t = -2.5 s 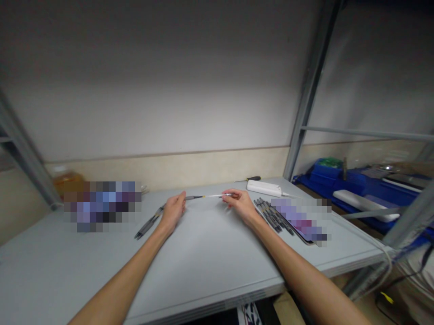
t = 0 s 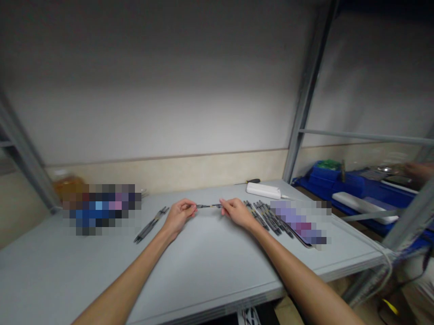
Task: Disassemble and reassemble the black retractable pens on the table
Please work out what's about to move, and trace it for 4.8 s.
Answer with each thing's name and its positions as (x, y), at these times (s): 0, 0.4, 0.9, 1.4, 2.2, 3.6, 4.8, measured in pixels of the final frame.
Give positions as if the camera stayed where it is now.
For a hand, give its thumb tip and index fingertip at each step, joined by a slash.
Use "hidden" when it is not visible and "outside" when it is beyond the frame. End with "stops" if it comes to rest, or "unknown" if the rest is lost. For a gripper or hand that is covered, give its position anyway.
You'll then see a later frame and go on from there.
black retractable pen: (210, 206) (209, 205) (211, 204) (210, 207) (215, 209) (242, 216) (236, 214)
left hand: (199, 206)/(195, 206) (198, 205)/(195, 207) (200, 205)/(197, 206) (199, 206)/(195, 207) (208, 211)/(208, 219) (212, 221)/(211, 224) (209, 221)/(209, 226)
right hand: (219, 201)/(222, 214) (218, 204)/(217, 203) (221, 201)/(221, 204) (218, 206)/(220, 214) (221, 200)/(223, 207) (243, 189)/(246, 200) (231, 197)/(225, 200)

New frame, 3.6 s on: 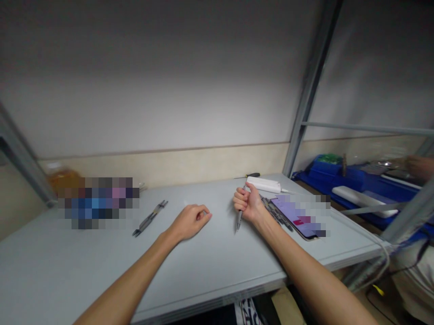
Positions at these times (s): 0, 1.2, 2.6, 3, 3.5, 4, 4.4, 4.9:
black retractable pen: (241, 209) (235, 208) (251, 204) hidden hidden hidden (251, 208) (251, 208)
black retractable pen: (150, 220) (150, 220) (150, 220) (150, 220) (142, 228) (179, 218) (202, 211) (207, 209)
left hand: (211, 215)/(210, 218) (208, 215)/(208, 220) (188, 207)/(188, 203) (169, 207)/(172, 202) (165, 207)/(171, 202) (194, 211)/(197, 208) (210, 212)/(211, 205) (203, 210)/(203, 210)
right hand: (243, 183)/(246, 194) (230, 191)/(224, 194) (246, 198)/(245, 198) (239, 197)/(239, 195) (235, 198)/(234, 197) (225, 206)/(223, 203) (211, 213)/(212, 216) (213, 213)/(213, 207)

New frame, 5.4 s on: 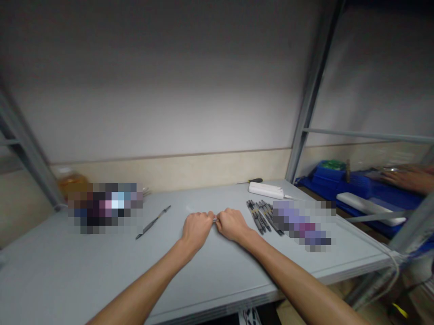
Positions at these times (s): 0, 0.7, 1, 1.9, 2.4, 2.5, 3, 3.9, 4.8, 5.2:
black retractable pen: (214, 218) (217, 214) (216, 216) (214, 215) (213, 209) (213, 208) (209, 205) (212, 199) (211, 196) (211, 196)
left hand: (206, 218)/(208, 220) (213, 216)/(213, 217) (211, 214)/(209, 224) (207, 208)/(205, 222) (205, 204)/(201, 216) (203, 202)/(199, 215) (197, 198)/(193, 212) (200, 200)/(198, 208) (189, 194)/(188, 207) (190, 195)/(188, 207)
right hand: (216, 218)/(221, 221) (222, 211)/(226, 214) (221, 211)/(225, 215) (221, 210)/(226, 214) (218, 213)/(224, 213) (218, 210)/(222, 213) (221, 203)/(221, 210) (224, 200)/(224, 195) (229, 194)/(229, 189) (229, 193)/(229, 189)

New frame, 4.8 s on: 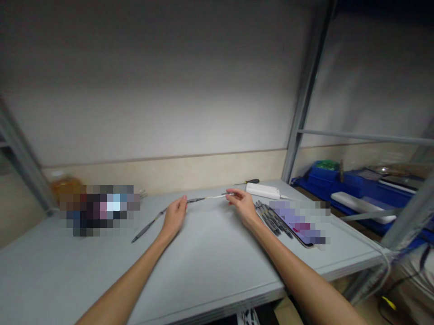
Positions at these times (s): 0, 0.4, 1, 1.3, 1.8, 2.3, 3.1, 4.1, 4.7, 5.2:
black retractable pen: (207, 198) (207, 197) (207, 197) (210, 202) (210, 206) (206, 202) (206, 203) (206, 201) (209, 205) (215, 208)
left hand: (186, 196)/(185, 209) (186, 197)/(185, 209) (187, 197)/(185, 210) (194, 201)/(192, 213) (200, 206)/(197, 210) (194, 203)/(193, 205) (196, 204)/(193, 205) (195, 203)/(193, 206) (196, 206)/(196, 206) (200, 217)/(209, 216)
right hand: (226, 195)/(226, 191) (226, 194)/(226, 190) (224, 195)/(226, 192) (220, 200)/(220, 197) (220, 198)/(224, 212) (219, 203)/(218, 202) (219, 201)/(219, 207) (216, 206)/(216, 198) (220, 200)/(223, 210) (224, 201)/(230, 207)

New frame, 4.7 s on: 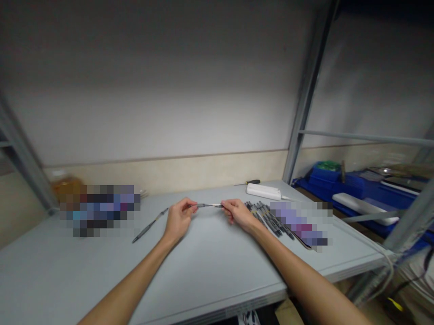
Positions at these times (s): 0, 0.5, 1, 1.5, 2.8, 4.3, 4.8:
black retractable pen: (210, 206) (215, 209) (237, 208) (243, 213) (235, 215) (244, 209) (244, 209)
black retractable pen: (150, 226) (150, 226) (150, 226) (150, 226) (150, 226) (145, 231) (192, 218)
left hand: (197, 206)/(197, 207) (201, 217)/(210, 216) (215, 225)/(219, 216) (200, 213)/(202, 217) (200, 216)/(202, 217) (166, 213)/(170, 209) (200, 215)/(205, 216)
right hand: (221, 201)/(224, 211) (225, 201)/(231, 208) (241, 187)/(238, 190) (249, 187)/(252, 197) (227, 198)/(222, 196) (234, 203)/(234, 197) (217, 212)/(216, 211)

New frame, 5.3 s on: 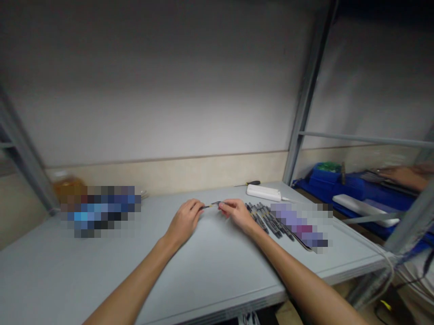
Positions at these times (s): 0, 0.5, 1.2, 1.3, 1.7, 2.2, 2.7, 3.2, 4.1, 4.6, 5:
black retractable pen: (209, 206) (211, 211) (208, 221) (209, 223) (210, 219) (212, 217) (211, 215) (208, 212) (209, 203) (207, 202) (205, 195)
left hand: (203, 211)/(207, 208) (207, 215)/(209, 211) (202, 214)/(201, 219) (204, 216)/(204, 220) (203, 220)/(204, 222) (212, 221)/(212, 219) (210, 217)/(211, 217) (200, 209)/(199, 220) (195, 202)/(193, 210) (189, 197)/(184, 213) (187, 195)/(181, 206)
right hand: (218, 205)/(218, 212) (215, 211)/(223, 224) (212, 223)/(213, 229) (214, 227)/(216, 231) (211, 221)/(214, 224) (218, 215)/(217, 217) (217, 214)/(218, 215) (213, 213)/(211, 210) (217, 205)/(218, 200) (218, 203)/(219, 197) (227, 193)/(228, 189)

